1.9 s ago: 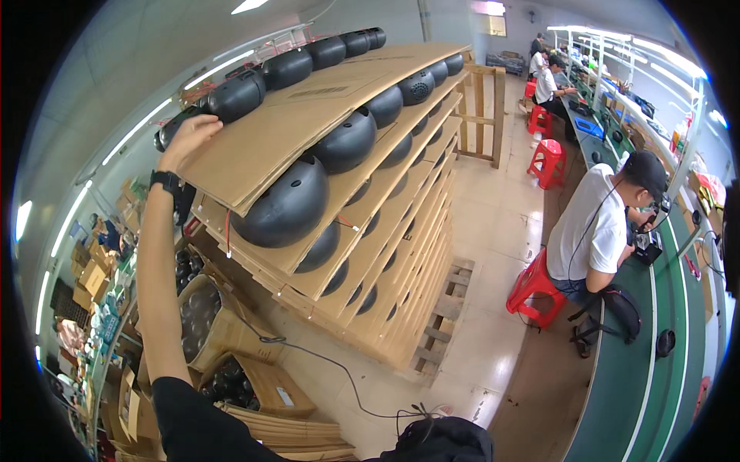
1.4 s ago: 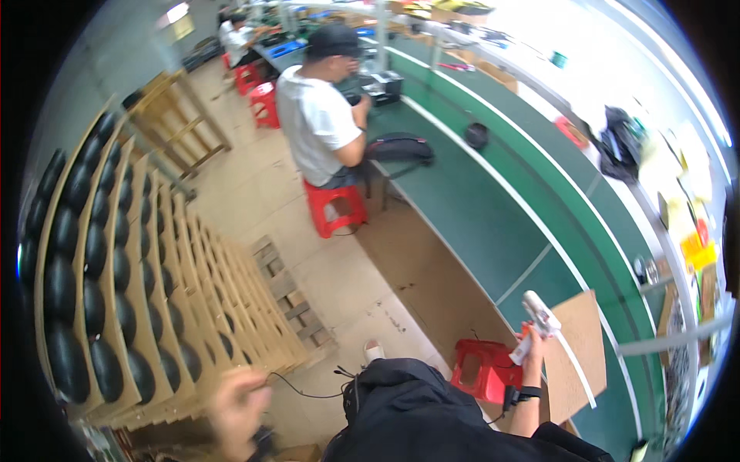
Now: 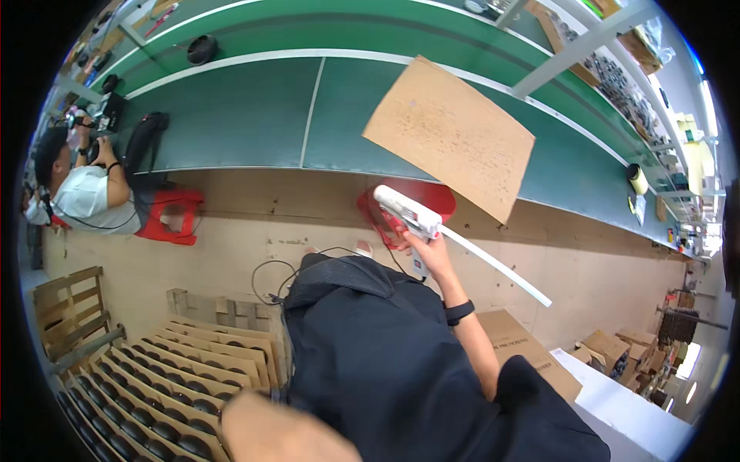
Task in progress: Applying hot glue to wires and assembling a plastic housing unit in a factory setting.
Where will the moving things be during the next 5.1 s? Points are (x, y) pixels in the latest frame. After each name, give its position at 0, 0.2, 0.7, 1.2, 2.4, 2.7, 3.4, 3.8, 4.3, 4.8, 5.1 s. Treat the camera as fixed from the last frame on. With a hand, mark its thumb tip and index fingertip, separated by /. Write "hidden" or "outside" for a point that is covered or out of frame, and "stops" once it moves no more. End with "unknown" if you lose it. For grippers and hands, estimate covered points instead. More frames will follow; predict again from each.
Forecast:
white hot glue gun: (414, 217) (430, 210) (453, 185) (457, 170) (375, 150) (360, 169) (332, 176) (333, 177) (338, 174) stops
round black plastic housing with red wires: (202, 50) (202, 50) (202, 50) (202, 50) (310, 132) (327, 150) stops
left hand: outside (309, 221)/(312, 211) (249, 200)/(251, 197) (228, 71)/(220, 57) (294, 114)/(297, 105) (303, 148)/(301, 149) (322, 121)/(320, 124) (323, 120)/(322, 124) (308, 131)/(310, 133) (305, 138)/(307, 138) (303, 120)/(303, 137)
right hand: (405, 232)/(402, 224) (420, 225)/(419, 216) (434, 211)/(442, 194) (434, 196)/(447, 183) (377, 173)/(381, 160) (361, 188)/(365, 169) (356, 193)/(346, 169) (355, 197)/(347, 171) (357, 193)/(350, 170) (351, 187)/(351, 169) (349, 188)/(349, 168)

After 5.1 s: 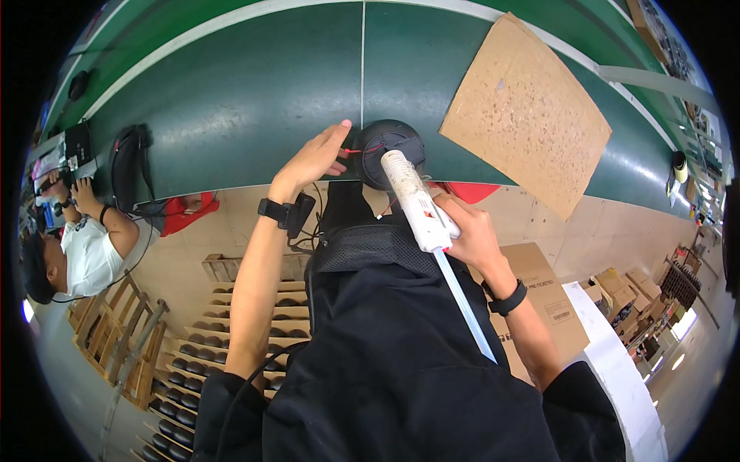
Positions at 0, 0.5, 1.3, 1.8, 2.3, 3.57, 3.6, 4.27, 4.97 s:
white hot glue gun: (419, 204) (456, 198) (441, 201) (425, 200) (428, 194) (440, 197) stops
round black plastic housing with red wires: (390, 154) (399, 147) (405, 136) stops
left hand: (350, 123)/(347, 132) (376, 152)/(362, 132) (390, 142)/(386, 138) (405, 111)/(405, 114) (402, 113)/(402, 114) (376, 129)/(373, 133) (378, 126)/(376, 131) (380, 114)/(377, 116) (386, 111)/(382, 111)
right hand: (434, 228)/(433, 204) (465, 225)/(461, 199) (447, 226)/(450, 199) (437, 217)/(443, 204) (437, 215)/(447, 203) (447, 218)/(449, 204) (447, 218)/(449, 204) (450, 212)/(454, 202) (450, 211)/(458, 205)

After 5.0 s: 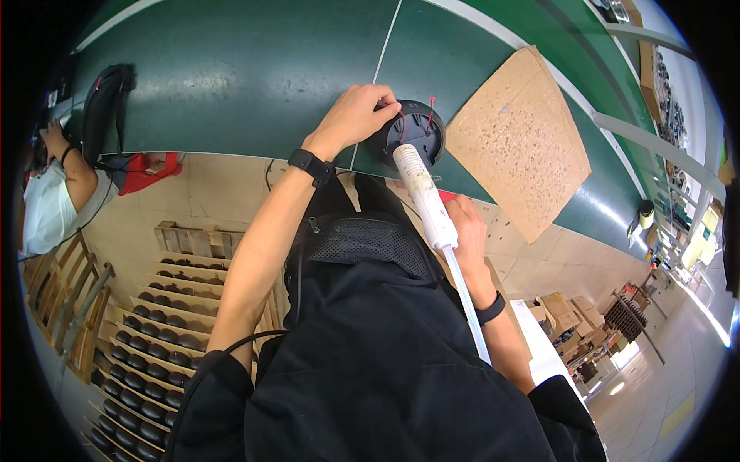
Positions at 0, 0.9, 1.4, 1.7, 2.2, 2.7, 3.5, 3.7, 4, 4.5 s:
white hot glue gun: (427, 199) (440, 201) (440, 200) (436, 202) (433, 204) (431, 206) (447, 216) (445, 213) (446, 213) (437, 220)
left hand: (396, 107)/(390, 106) (365, 142)/(357, 143) (372, 133)/(370, 129) (362, 151)/(359, 148) (360, 151)/(357, 148) (289, 95)/(281, 76) (255, 78)/(243, 60) stops
right hand: (436, 218)/(446, 215) (439, 219)/(444, 208) (430, 219)/(440, 216) (430, 220)/(437, 210) (425, 221)/(438, 217) (422, 224)/(437, 218) (441, 233)/(445, 224) (435, 231)/(443, 222) (438, 231)/(445, 221) (433, 235)/(441, 227)

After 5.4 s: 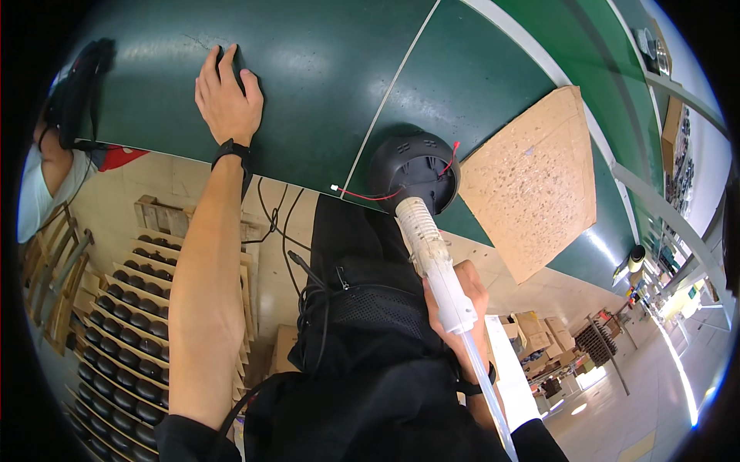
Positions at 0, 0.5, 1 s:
white hot glue gun: (437, 266) (449, 263) (524, 275)
left hand: (245, 69)/(234, 46) (245, 68)/(234, 44) (284, 123)/(294, 85)
right hand: (431, 285)/(438, 278) (434, 286)/(442, 274) (507, 288)/(509, 271)

